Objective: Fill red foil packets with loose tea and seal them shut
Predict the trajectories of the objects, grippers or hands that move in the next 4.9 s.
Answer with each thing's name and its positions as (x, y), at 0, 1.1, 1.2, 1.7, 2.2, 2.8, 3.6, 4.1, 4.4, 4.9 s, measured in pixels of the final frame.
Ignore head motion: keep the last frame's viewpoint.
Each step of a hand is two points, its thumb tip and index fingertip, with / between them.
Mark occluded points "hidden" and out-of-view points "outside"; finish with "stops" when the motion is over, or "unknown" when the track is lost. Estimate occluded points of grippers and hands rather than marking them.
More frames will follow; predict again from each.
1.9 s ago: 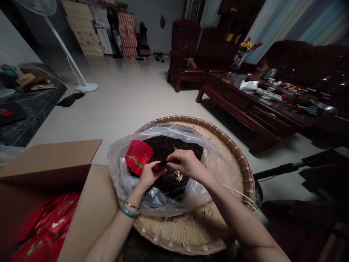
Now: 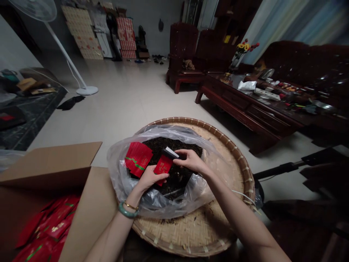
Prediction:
red foil packet: (162, 167) (163, 167) (163, 167) (164, 171) (170, 156) hidden hidden hidden hidden hidden
black handheld heat sealer: (177, 156) (181, 153) (183, 153) (186, 162) stops
left hand: (169, 176)/(165, 173) (169, 175)/(165, 172) (169, 175)/(165, 172) (170, 178)/(165, 175) (170, 180)/(169, 169) (168, 181)/(168, 178) (163, 165)/(165, 163) (163, 164)/(164, 162) (164, 165)/(165, 162) (165, 167)/(167, 164)
right hand: (173, 162)/(171, 155) (176, 157)/(177, 150) (178, 156)/(179, 148) (163, 157)/(167, 163) (169, 151)/(171, 155) (146, 162)/(149, 153) (167, 160)/(165, 149) (167, 158)/(165, 148) (166, 158)/(169, 158) (167, 159)/(169, 157)

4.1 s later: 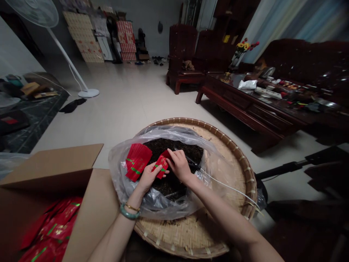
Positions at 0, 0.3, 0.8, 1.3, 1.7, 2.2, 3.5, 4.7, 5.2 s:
red foil packet: (162, 163) (163, 165) (164, 166) (165, 164) (165, 162) (165, 168) (151, 160) (153, 161) (158, 162)
left hand: (164, 165)/(165, 163) (165, 166)/(166, 163) (166, 167)/(168, 164) (165, 167)/(165, 161) (161, 164)/(163, 158) (157, 160)/(161, 158) (155, 162)/(147, 155) (157, 163)/(148, 155) (160, 166)/(154, 156)
right hand: (168, 159)/(166, 149) (167, 159)/(170, 159) (168, 159)/(170, 158) (170, 160)/(172, 162) (166, 165)/(163, 162) (171, 159)/(166, 168) (163, 182)/(160, 163) (166, 171)/(164, 164) (175, 164)/(174, 154)

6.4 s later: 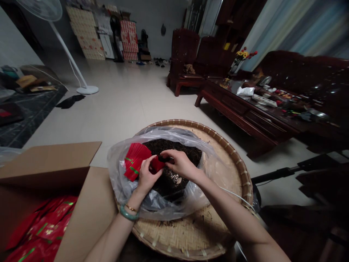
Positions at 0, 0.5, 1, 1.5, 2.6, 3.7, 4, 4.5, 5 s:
red foil packet: (156, 164) (157, 165) (157, 165) (157, 167) (165, 178) (166, 174) (163, 171) (160, 169) (162, 173)
black handheld heat sealer: (185, 161) (185, 161) (185, 161) (185, 161) (185, 161) (185, 161) (185, 161) (181, 157) (173, 161)
left hand: (161, 168)/(156, 156) (161, 168)/(157, 156) (162, 169)/(157, 156) (162, 170)/(159, 156) (164, 175)/(166, 174) (169, 184)/(169, 175) (169, 177)/(167, 172) (167, 173)/(165, 168) (169, 177)/(167, 172)
right hand: (169, 163)/(159, 156) (170, 158)/(160, 149) (169, 160)/(160, 155) (165, 170)/(163, 170) (168, 185)/(163, 175) (162, 162)/(170, 167) (165, 156)/(166, 161) (180, 162)/(180, 151) (171, 166)/(167, 160)

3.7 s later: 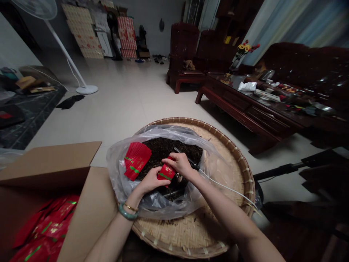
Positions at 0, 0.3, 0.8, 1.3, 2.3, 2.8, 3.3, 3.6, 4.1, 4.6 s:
red foil packet: (166, 172) (162, 170) (160, 168) (162, 172) (163, 170) (163, 169) (163, 166) (165, 164) (166, 168) (175, 158)
black handheld heat sealer: (191, 163) (191, 163) (181, 156) (174, 160) (174, 158) (174, 159) (178, 157) (183, 154) (190, 164) (190, 164)
left hand: (169, 183)/(169, 174) (169, 176)/(167, 171) (167, 172)/(165, 167) (169, 176)/(167, 171) (169, 175)/(166, 172) (169, 175)/(166, 171) (168, 173)/(166, 169) (169, 174)/(166, 169) (170, 176)/(167, 172) (169, 176)/(167, 174)
right hand: (162, 161)/(169, 166) (165, 155)/(166, 159) (180, 160)/(180, 149) (170, 164)/(167, 159) (172, 163)/(170, 158) (173, 163)/(172, 158) (174, 163)/(174, 157) (179, 157)/(179, 151) (171, 154)/(172, 159) (175, 152)/(181, 157)

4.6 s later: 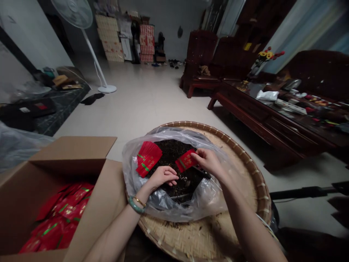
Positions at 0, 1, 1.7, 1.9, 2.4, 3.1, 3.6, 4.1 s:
red foil packet: hidden (149, 159) (171, 163) (173, 164) (173, 163) (176, 169) (161, 158) (162, 159)
left hand: (179, 177)/(176, 175) (173, 170)/(170, 159) (164, 158)/(166, 156) (167, 160)/(169, 158) (165, 159)/(167, 157) (174, 173)/(177, 160) (165, 162)/(159, 154) (165, 162)/(159, 155)
right hand: (187, 154)/(193, 160) (152, 162)/(154, 154) (178, 163)/(178, 164) (178, 163)/(177, 163) (181, 158)/(181, 160) (179, 162)/(174, 170) (180, 167)/(176, 164) (175, 157)/(169, 148)

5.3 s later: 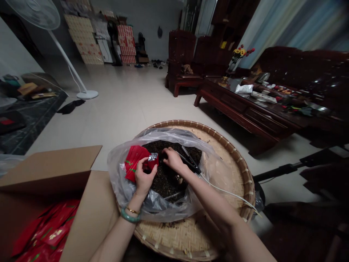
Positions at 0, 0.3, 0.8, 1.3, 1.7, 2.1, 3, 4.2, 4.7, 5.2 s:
red foil packet: (152, 162) (152, 162) (153, 162) (160, 165) (158, 168) stops
left hand: (155, 165)/(148, 158) (155, 165)/(148, 158) (157, 165)/(150, 158) (161, 169)/(157, 161) (162, 170)/(159, 162) (162, 171)/(158, 162) (163, 171)/(160, 163) (162, 173)/(157, 161) stops
right hand: (166, 160)/(162, 154) (171, 159)/(168, 153) (178, 152)/(171, 154) (179, 158)/(171, 157) (175, 170)/(165, 164) (173, 164)/(163, 161) (169, 166)/(162, 163) (165, 173)/(162, 170) (162, 170)/(159, 166) (166, 170)/(160, 166)

